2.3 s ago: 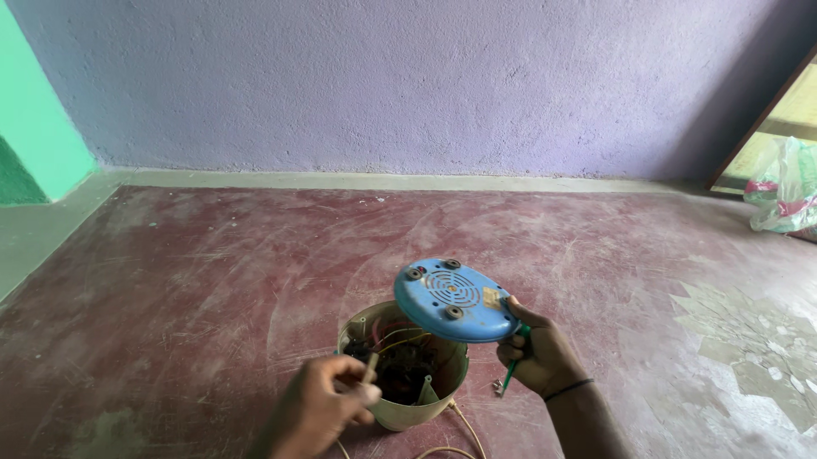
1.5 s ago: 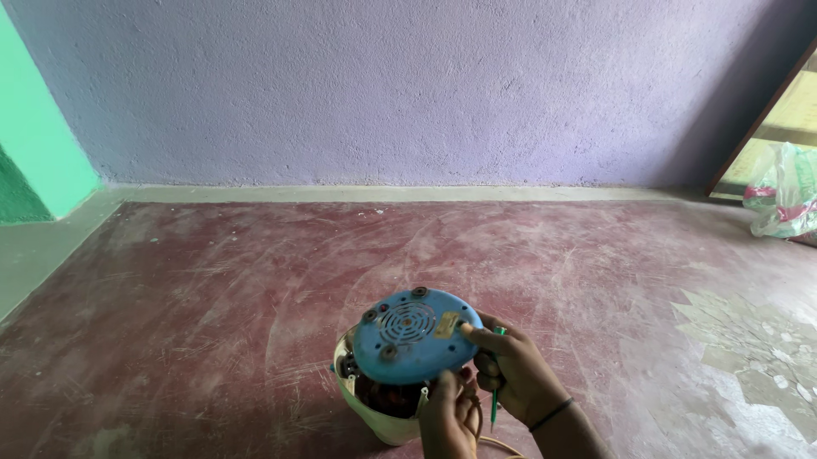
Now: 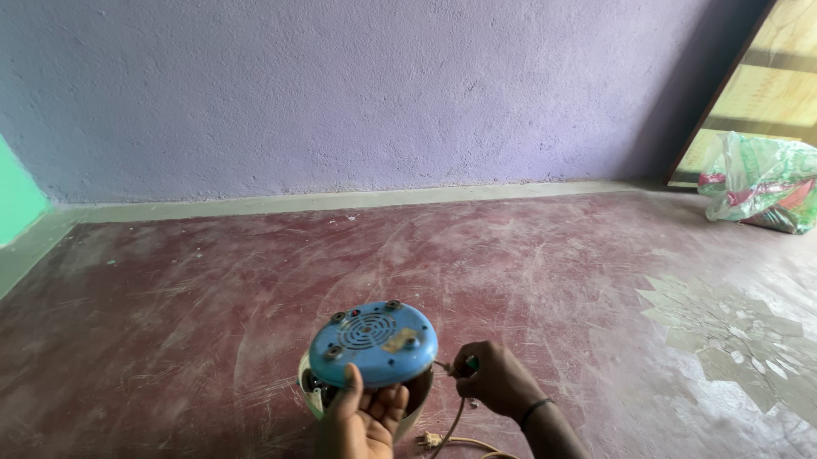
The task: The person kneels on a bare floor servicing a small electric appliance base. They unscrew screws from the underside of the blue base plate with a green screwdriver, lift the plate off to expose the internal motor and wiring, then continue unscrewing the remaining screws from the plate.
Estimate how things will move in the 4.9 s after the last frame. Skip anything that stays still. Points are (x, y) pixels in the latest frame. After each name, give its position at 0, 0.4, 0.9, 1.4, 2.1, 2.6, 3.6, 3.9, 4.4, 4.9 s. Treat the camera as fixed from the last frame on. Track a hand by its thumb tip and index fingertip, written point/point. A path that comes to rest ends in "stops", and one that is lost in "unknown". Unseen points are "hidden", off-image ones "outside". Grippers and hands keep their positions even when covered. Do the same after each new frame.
blue round base plate: (374, 343) (369, 350) (373, 365) (375, 366) (384, 366) (384, 362) (378, 367) (378, 367) (372, 367) (368, 371)
green screwdriver: (471, 363) (457, 371) (466, 371) (456, 358) (453, 359) (454, 348) (462, 339) (458, 356) (452, 356) (446, 357)
left hand: (348, 367)/(374, 372) (341, 374)/(360, 375) (357, 384)/(363, 396) (361, 404)/(356, 436) (316, 375)/(313, 383) (344, 385)/(327, 397) (307, 382)/(307, 389) (316, 376)/(308, 378) (309, 371)/(308, 375) (313, 377)/(306, 383)
right hand: (459, 381)/(456, 372) (452, 379)/(452, 378) (454, 398)/(452, 383) (420, 368)/(441, 351) (423, 367)/(435, 356) (425, 354)/(429, 336) (427, 346)/(436, 322) (424, 400)/(428, 335) (423, 406)/(417, 334) (414, 405)/(407, 338)

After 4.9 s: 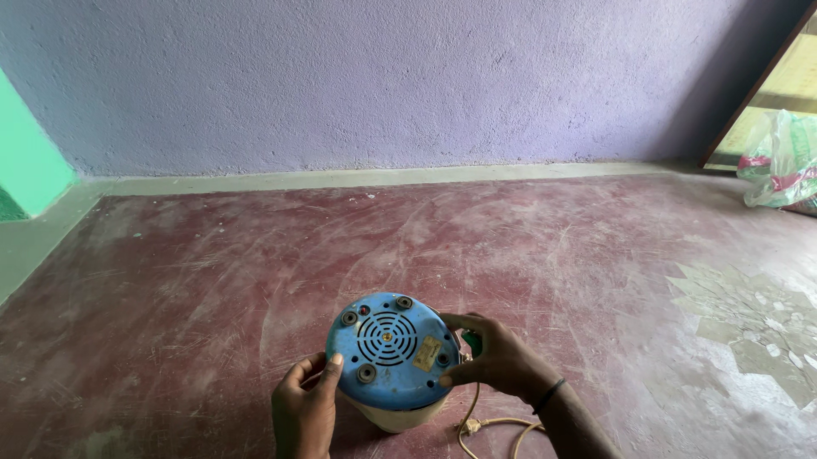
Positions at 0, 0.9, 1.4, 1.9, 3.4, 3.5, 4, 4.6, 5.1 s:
blue round base plate: (392, 351) (395, 349) (400, 344) (425, 291) (394, 349) (414, 314) (397, 352) (391, 347) (390, 349)
green screwdriver: (472, 340) (495, 380) (482, 382) (474, 377) (483, 375) (488, 372) (477, 376) (463, 325) (466, 324)
left hand: (337, 355)/(330, 360) (333, 346)/(329, 347) (301, 337)/(309, 340) (318, 341)/(337, 347) (283, 337)/(321, 335) (267, 343)/(299, 337) (318, 349)/(325, 357) (331, 351)/(325, 353) (360, 349)/(321, 317)
right hand: (440, 387)/(432, 319) (460, 337)/(448, 333) (460, 322)/(476, 340) (473, 314)/(475, 329) (461, 322)/(449, 322) (485, 302)/(485, 312) (457, 324)/(450, 319) (441, 323)/(443, 313) (445, 322)/(446, 309)

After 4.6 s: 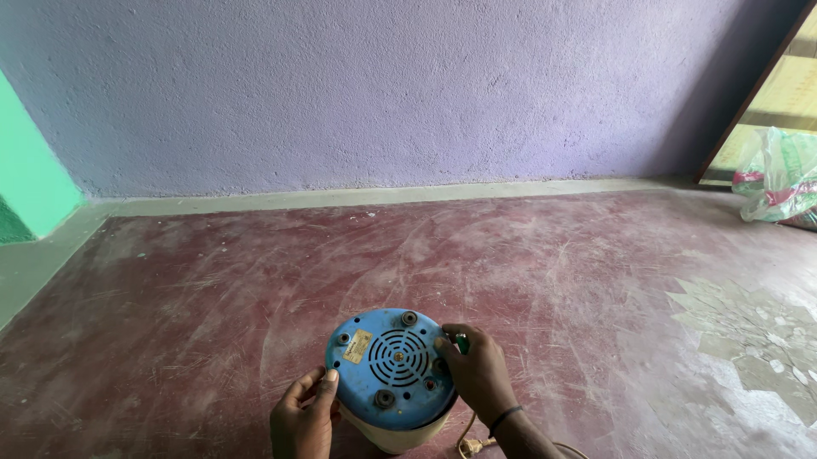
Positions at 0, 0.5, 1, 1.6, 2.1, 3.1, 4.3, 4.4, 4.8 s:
green screwdriver: (462, 343) (466, 342) (481, 346) (481, 347) (474, 351) (468, 345) (466, 347) stops
left hand: (332, 371)/(325, 373) (360, 369)/(321, 336) (383, 435)/(326, 335) (389, 435)/(325, 336) (390, 433)/(322, 339) (388, 431)/(319, 334) (388, 441)/(330, 334) (386, 441)/(330, 333) (389, 437)/(336, 332)
right hand: (440, 342)/(443, 332) (444, 341)/(446, 328) (458, 352)/(449, 338) (451, 358)/(449, 340) (448, 358)/(444, 341) (452, 356)/(439, 332) (445, 344)/(442, 332) stops

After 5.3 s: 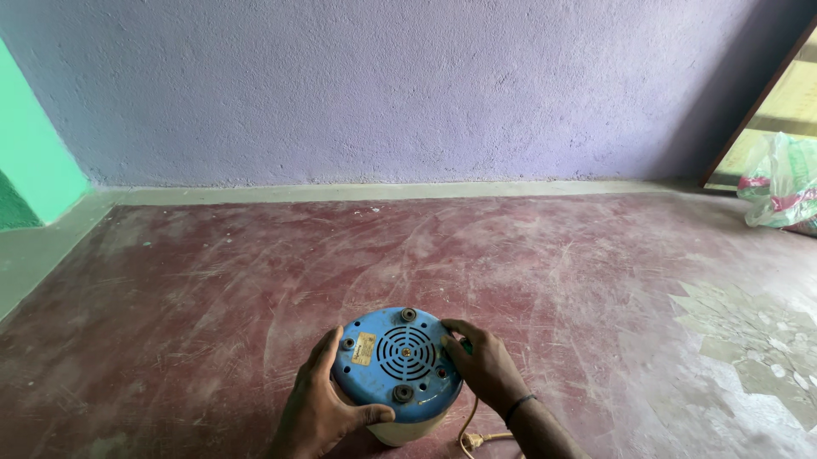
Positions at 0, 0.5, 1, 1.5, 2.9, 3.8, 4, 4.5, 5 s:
green screwdriver: (466, 346) (492, 393) (485, 367) (483, 348) (477, 341) (482, 346) (482, 346) (481, 343) (497, 329)
left hand: (393, 420)/(335, 328) (397, 411)/(341, 322) (388, 404)/(342, 323) (391, 418)/(337, 323) (362, 354)/(332, 334) (338, 354)/(331, 350) (338, 352)/(332, 349) stops
right hand: (447, 339)/(444, 325) (468, 332)/(455, 328) (455, 340)/(446, 329) (452, 340)/(443, 329) (454, 335)/(440, 326) (455, 342)/(445, 333) (453, 342)/(445, 333) (455, 342)/(448, 332) (498, 310)/(490, 282)

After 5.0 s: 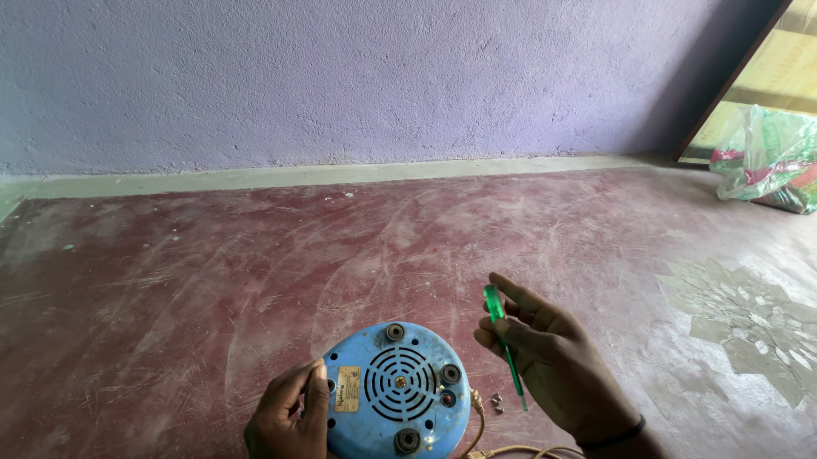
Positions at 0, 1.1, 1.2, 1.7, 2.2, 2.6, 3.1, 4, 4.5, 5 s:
green screwdriver: (504, 342) (492, 317) (485, 312) (461, 308) (379, 304) (352, 311) (385, 405) (511, 353) (504, 381) (504, 390)
left hand: (319, 374)/(316, 366) (317, 374)/(315, 369) (317, 374)/(315, 369) (318, 373)/(313, 364) (328, 366)/(321, 358) (334, 361)/(331, 355) (331, 360)/(328, 356) (314, 361)/(307, 359) (307, 365)/(305, 367) (318, 365)/(314, 362)
right hand: (506, 321)/(492, 286) (497, 312)/(485, 299) (483, 311)/(478, 301) (457, 307)/(454, 300) (371, 301)/(374, 300) (343, 309)/(345, 309) (382, 412)/(369, 402) (512, 352)/(500, 350) (507, 400)/(513, 402) (498, 411)/(504, 400)

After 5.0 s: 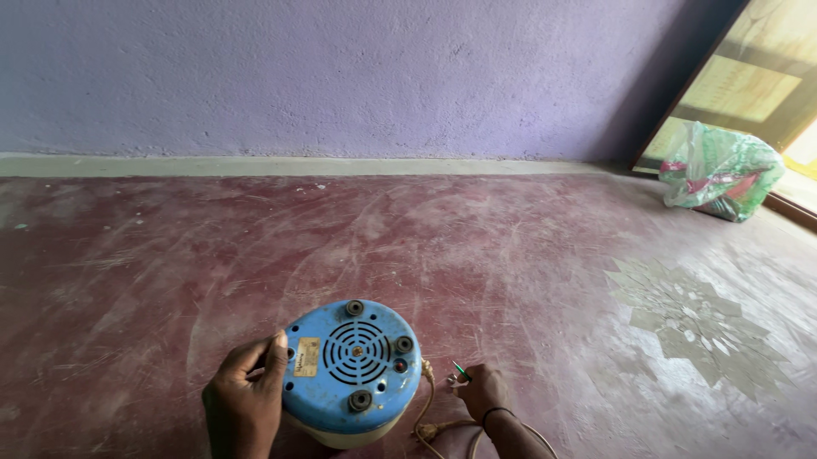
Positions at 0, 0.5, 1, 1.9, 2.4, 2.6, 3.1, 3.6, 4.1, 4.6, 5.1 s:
green screwdriver: (462, 372) (467, 362) (462, 363) (463, 290) (403, 360) (399, 363) (399, 362) (407, 350) (464, 347) (458, 367) (456, 368)
right hand: (456, 392)/(461, 382) (465, 371)/(468, 377) (460, 389)/(458, 381) (447, 310)/(443, 303) (401, 384)/(395, 374) (399, 385)/(392, 378) (403, 380)/(392, 376) (408, 369)/(399, 356) (465, 366)/(464, 368) (461, 375)/(457, 376) (445, 372)/(468, 378)

